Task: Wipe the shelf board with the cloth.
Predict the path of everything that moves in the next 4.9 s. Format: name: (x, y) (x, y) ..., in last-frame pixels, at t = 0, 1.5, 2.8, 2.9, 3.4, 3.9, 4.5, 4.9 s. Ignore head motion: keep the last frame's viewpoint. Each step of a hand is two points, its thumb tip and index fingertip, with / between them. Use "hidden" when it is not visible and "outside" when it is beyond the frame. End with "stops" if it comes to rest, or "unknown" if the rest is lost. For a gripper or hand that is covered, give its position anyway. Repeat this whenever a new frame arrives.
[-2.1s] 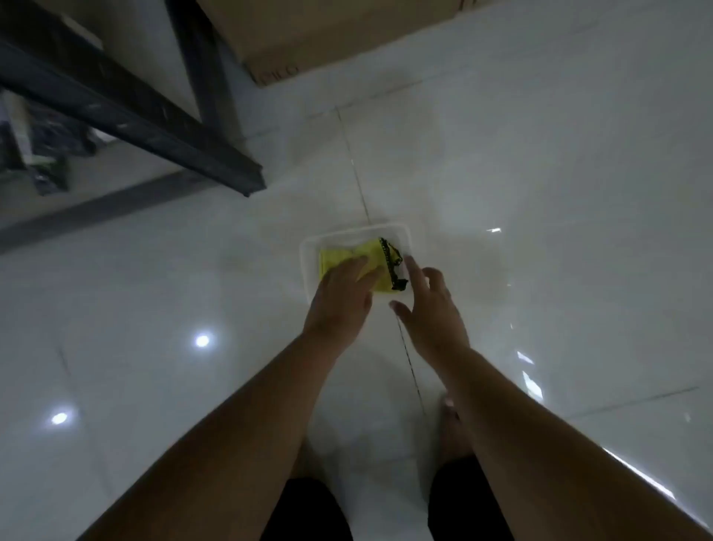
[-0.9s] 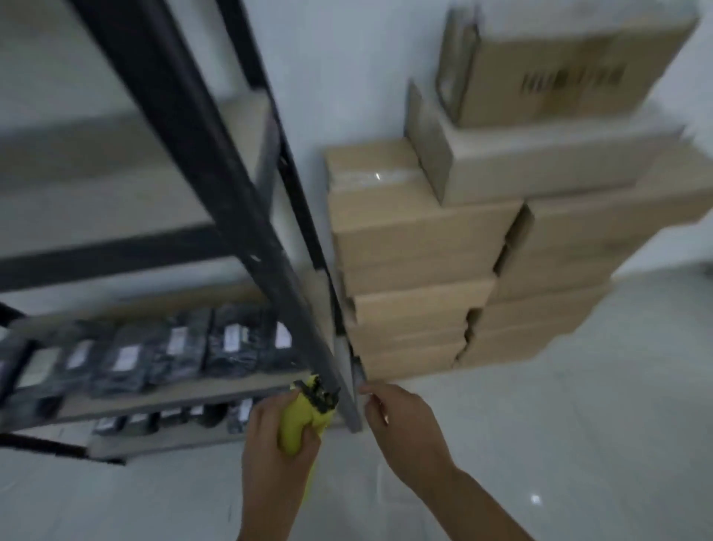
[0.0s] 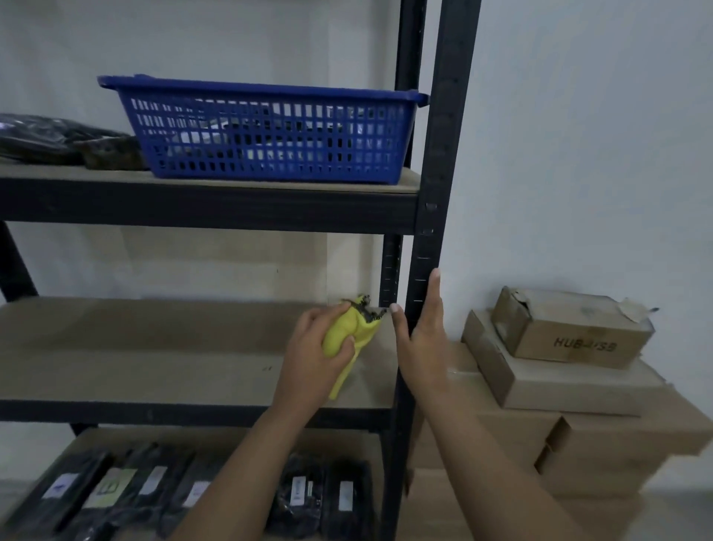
yellow cloth with black trim: (351, 335) (384, 378) (367, 355) (387, 370) (388, 317) (370, 360) (337, 371) (371, 360)
left hand: (350, 338)/(350, 302) (389, 385)/(406, 373) (368, 344)/(379, 334) (389, 360)/(402, 350) (380, 310)/(388, 298) (368, 355)/(379, 340) (270, 369)/(277, 349) (246, 368)/(252, 350)
right hand: (390, 302)/(433, 265) (394, 312)/(433, 290) (407, 311)/(444, 294) (407, 311)/(444, 294) (406, 307)/(444, 290) (404, 306)/(443, 292) (332, 376)/(332, 352) (371, 366)/(381, 357)

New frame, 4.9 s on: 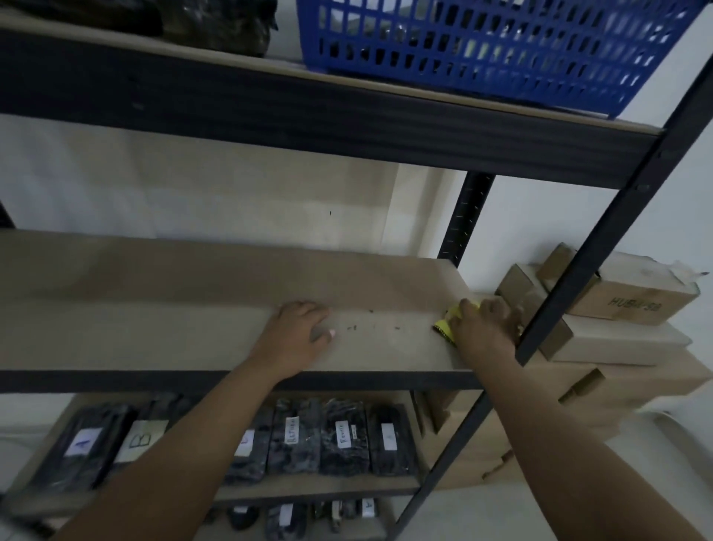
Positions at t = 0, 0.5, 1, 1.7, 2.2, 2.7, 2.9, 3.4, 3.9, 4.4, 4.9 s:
yellow cloth with black trim: (457, 319) (366, 348) (431, 320) (441, 278) (432, 271) (343, 291) (401, 258) (356, 315) (397, 324) (408, 300) (344, 253)
left hand: (333, 328)/(330, 306) (266, 319)/(270, 303) (287, 322)/(283, 305) (288, 319)/(284, 302) (288, 319)/(285, 301) (285, 323)/(284, 303) (286, 321)/(283, 302) (284, 322)/(285, 303) (248, 326)/(256, 309) (248, 325)/(257, 305) (251, 323)/(259, 302)
right hand: (460, 326)/(467, 316) (368, 344)/(372, 328) (435, 321)/(434, 301) (436, 277)/(443, 276) (429, 274)/(428, 270) (342, 296)/(329, 286) (400, 264)/(391, 257) (358, 315)/(344, 309) (394, 331)/(394, 317) (407, 303)/(413, 289) (339, 250)/(341, 245)

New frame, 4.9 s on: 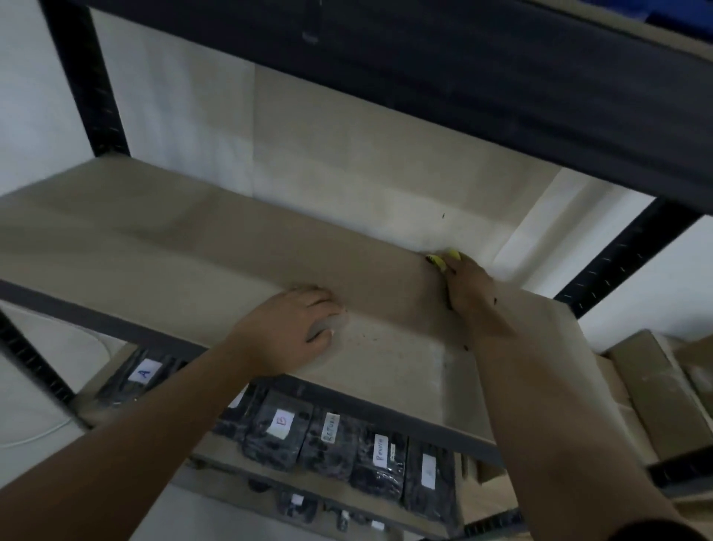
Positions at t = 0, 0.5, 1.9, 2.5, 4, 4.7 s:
yellow cloth with black trim: (444, 263) (427, 392) (454, 281) (435, 268) (407, 347) (380, 345)
left hand: (333, 326)/(344, 302) (332, 330)/(344, 304) (324, 322)/(333, 299) (283, 322)/(293, 297) (279, 319)/(293, 298) (276, 323)/(289, 294)
right hand: (441, 259)/(443, 253) (434, 397)/(423, 386) (446, 281)/(437, 280) (429, 266)/(424, 262) (413, 349)/(416, 338) (386, 343)/(389, 336)

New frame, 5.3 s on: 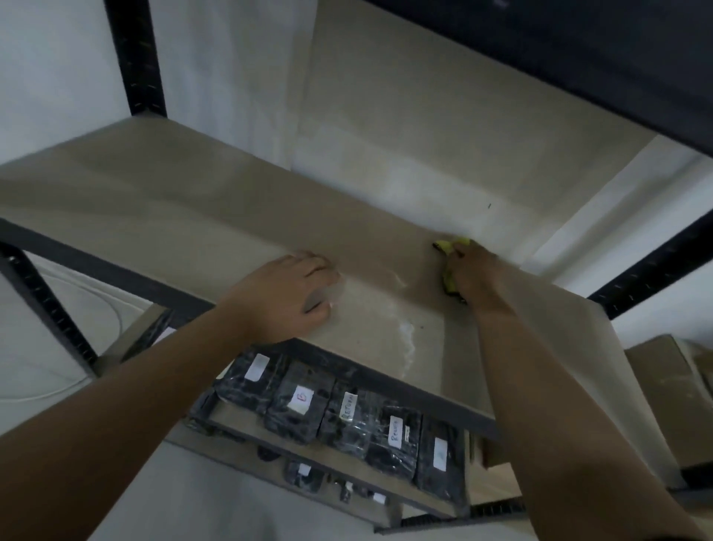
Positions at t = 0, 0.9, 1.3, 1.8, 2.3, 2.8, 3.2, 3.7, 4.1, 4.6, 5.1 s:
yellow cloth with black trim: (455, 254) (393, 232) (392, 325) (440, 316) (476, 327) (353, 373) (398, 320) (425, 319) (441, 276) (340, 244) (313, 205)
left hand: (330, 303)/(339, 272) (328, 304)/(337, 273) (329, 300)/(337, 271) (329, 301)/(336, 274) (298, 315)/(317, 287) (300, 312)/(317, 287) (300, 312)/(320, 284) (273, 265)/(282, 247) (268, 263)/(276, 243) (272, 262)/(282, 239) (262, 252)/(272, 235)
right hand: (457, 250)/(457, 255) (394, 230)/(387, 223) (395, 330)/(380, 326) (438, 323)/(432, 307) (478, 331)/(475, 318) (355, 379)/(334, 372) (399, 322)/(398, 307) (410, 311)/(433, 294) (413, 282)/(431, 260) (338, 258)/(337, 235) (310, 211)/(311, 197)

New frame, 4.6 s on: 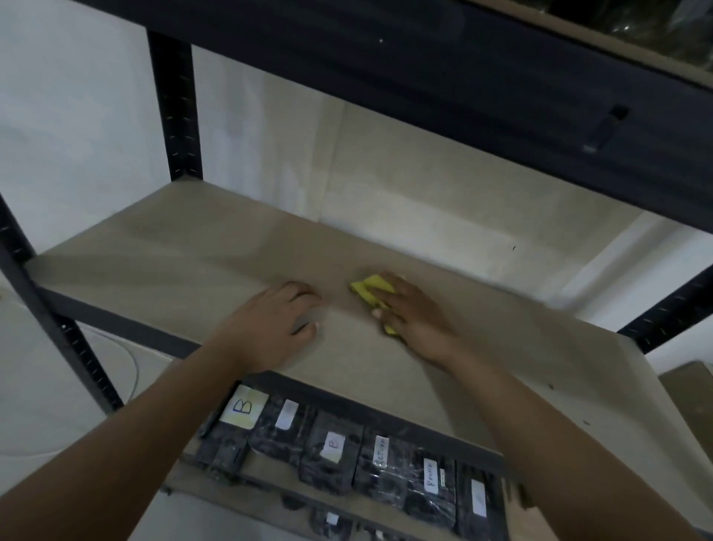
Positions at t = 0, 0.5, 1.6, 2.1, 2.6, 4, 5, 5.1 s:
yellow cloth with black trim: (375, 294) (346, 257) (356, 272) (380, 340) (425, 358) (352, 253) (315, 288) (296, 309)
left hand: (318, 320)/(323, 295) (309, 311)/(314, 293) (259, 313)/(274, 284) (256, 315)/(273, 290) (229, 309)/(250, 283) (221, 307)/(250, 284) (221, 304)/(240, 286) (223, 305)/(240, 286)
right hand: (375, 309)/(371, 285) (345, 264)/(342, 249) (359, 276)/(352, 274) (374, 354)/(383, 329) (426, 362)/(440, 339) (349, 247)/(355, 245) (309, 290)/(308, 281) (288, 313)/(284, 304)

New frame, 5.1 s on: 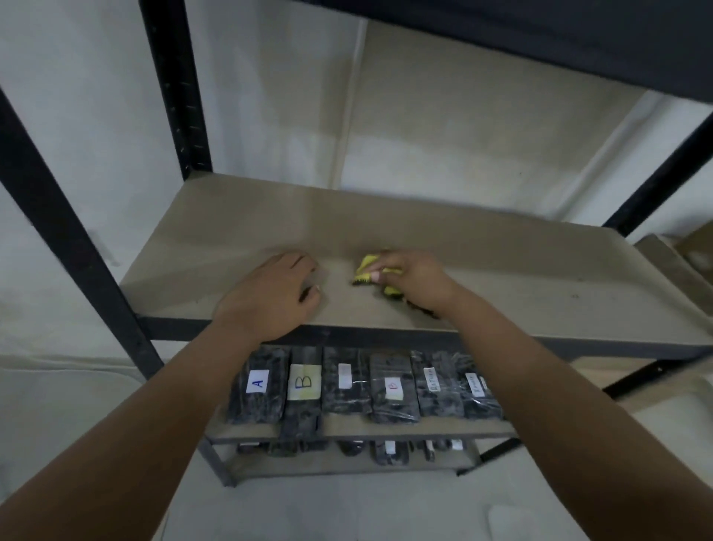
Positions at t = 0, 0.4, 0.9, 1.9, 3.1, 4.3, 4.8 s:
yellow cloth with black trim: (375, 272) (553, 286) (429, 291) (416, 291) (339, 195) (288, 261) (296, 239)
left hand: (317, 286)/(317, 266) (316, 286)/(316, 266) (316, 284)/(317, 265) (313, 286)/(317, 265) (253, 268)/(252, 241) (248, 264)/(232, 228) (215, 327)/(213, 303)
right hand: (370, 278)/(361, 272) (546, 275)/(552, 271) (429, 287)/(428, 299) (406, 273)/(401, 289) (332, 197)/(335, 186) (282, 264)/(278, 272) (295, 248)/(294, 234)

